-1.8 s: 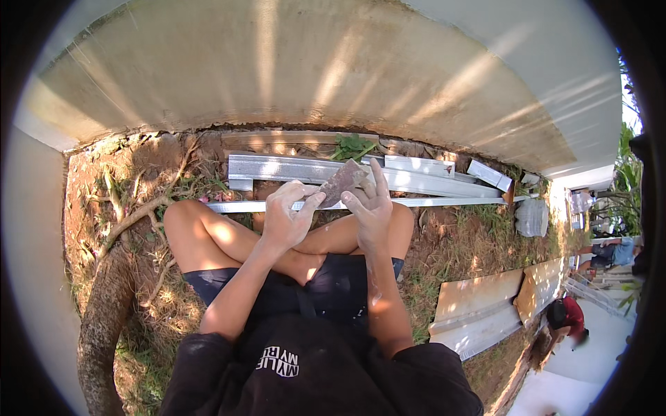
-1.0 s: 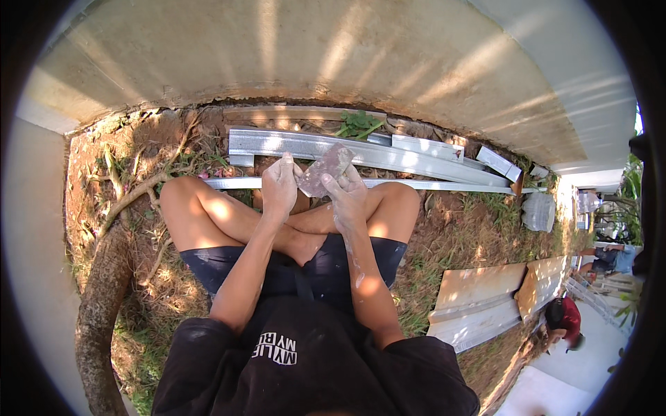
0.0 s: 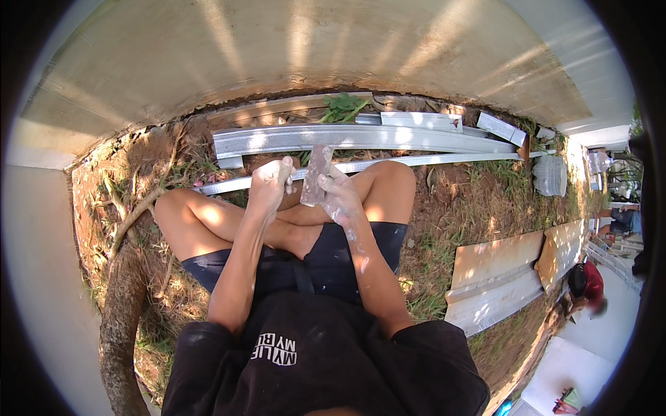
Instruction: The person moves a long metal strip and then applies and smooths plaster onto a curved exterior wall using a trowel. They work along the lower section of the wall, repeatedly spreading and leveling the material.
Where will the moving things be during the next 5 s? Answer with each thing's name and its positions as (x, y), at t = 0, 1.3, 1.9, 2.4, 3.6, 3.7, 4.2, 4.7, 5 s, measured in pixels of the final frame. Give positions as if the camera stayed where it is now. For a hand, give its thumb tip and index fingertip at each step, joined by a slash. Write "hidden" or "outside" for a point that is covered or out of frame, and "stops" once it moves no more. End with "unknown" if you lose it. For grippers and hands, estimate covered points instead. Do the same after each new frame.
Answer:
worn sheet of sandpaper: (316, 175) (301, 178) (304, 183) (304, 178) (299, 183) (300, 180) (434, 188) (472, 226) (425, 238)
left hand: (291, 157)/(294, 177) (299, 163)/(295, 163) (310, 171)/(296, 166) (300, 169)/(290, 161) (298, 165)/(294, 159) (294, 163)/(294, 154) (289, 169)/(287, 158) (269, 160)/(271, 158) (272, 162)/(274, 162)
right hand: (320, 177)/(313, 160) (308, 190)/(317, 176) (315, 190)/(320, 185) (317, 179)/(317, 176) (339, 168)/(331, 168) (335, 170)/(325, 165) (431, 201)/(430, 197) (452, 228)/(450, 228) (421, 244)/(423, 244)

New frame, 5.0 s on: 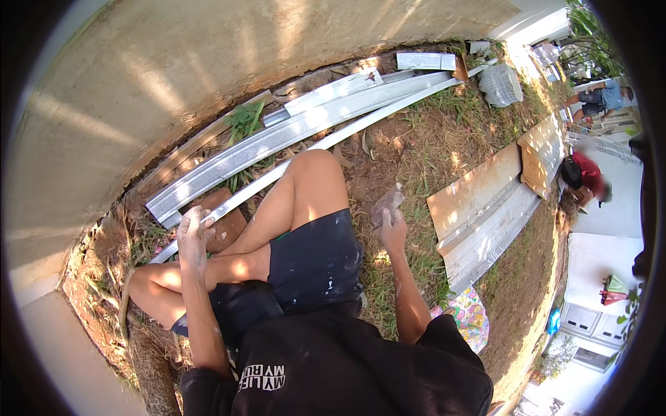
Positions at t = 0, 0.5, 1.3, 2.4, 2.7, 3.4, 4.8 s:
worn sheet of sandpaper: (387, 205) (318, 151) (85, 227) (43, 148) (32, 224) (25, 227) (20, 227)
left hand: (197, 209)/(202, 205) (214, 193)/(233, 179) (85, 219)/(90, 211) (38, 154)/(25, 160) (33, 219)/(45, 209) (28, 214)/(25, 224) (20, 224)/(22, 224)
right hand: (384, 214)/(387, 212) (332, 159)/(319, 151) (126, 131)/(120, 95) unknown

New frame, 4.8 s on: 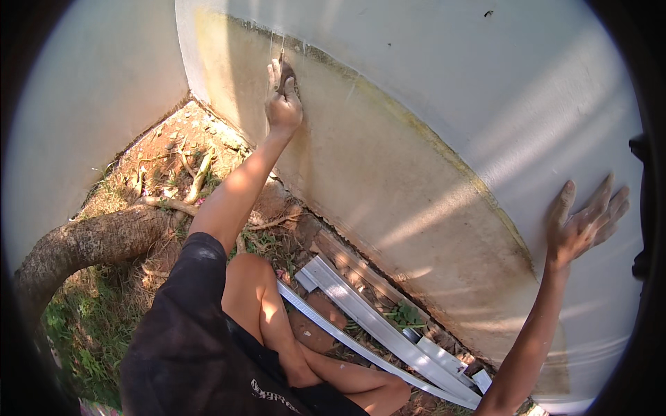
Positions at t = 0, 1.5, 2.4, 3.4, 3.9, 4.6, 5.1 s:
worn sheet of sandpaper: (284, 73) (258, 77) (256, 83) (265, 101) (274, 108) (320, 110) (285, 107)
left hand: (291, 76)/(284, 73) (278, 78)/(280, 80) (281, 83)/(279, 79) (296, 110)/(290, 106) (302, 122)/(299, 111) (342, 135)/(332, 121) (312, 123)/(308, 117)

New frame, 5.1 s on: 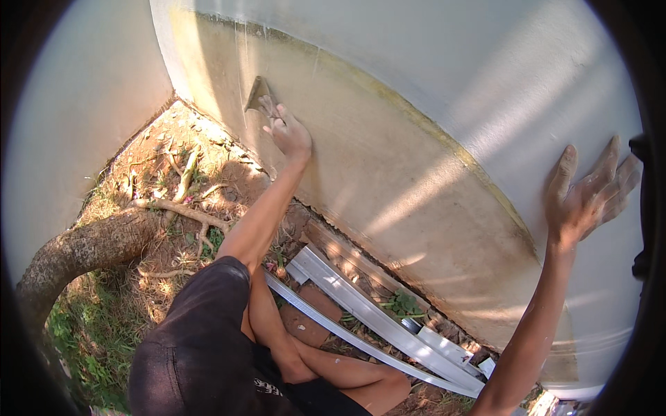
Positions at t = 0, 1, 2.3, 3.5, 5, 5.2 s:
worn sheet of sandpaper: (259, 96) (238, 99) (416, 149) (396, 260) (330, 317) (331, 312)
left hand: (287, 110)/(285, 104) (262, 101)/(271, 111) (390, 160)/(402, 133) (381, 269)/(409, 263) (336, 308)/(336, 299) (333, 303)/(332, 289)
right hand: (568, 145)/(612, 133) (568, 148)/(611, 132) (567, 150)/(611, 133) (535, 136)/(581, 109) (333, 326)/(333, 323) (335, 325)/(342, 323)

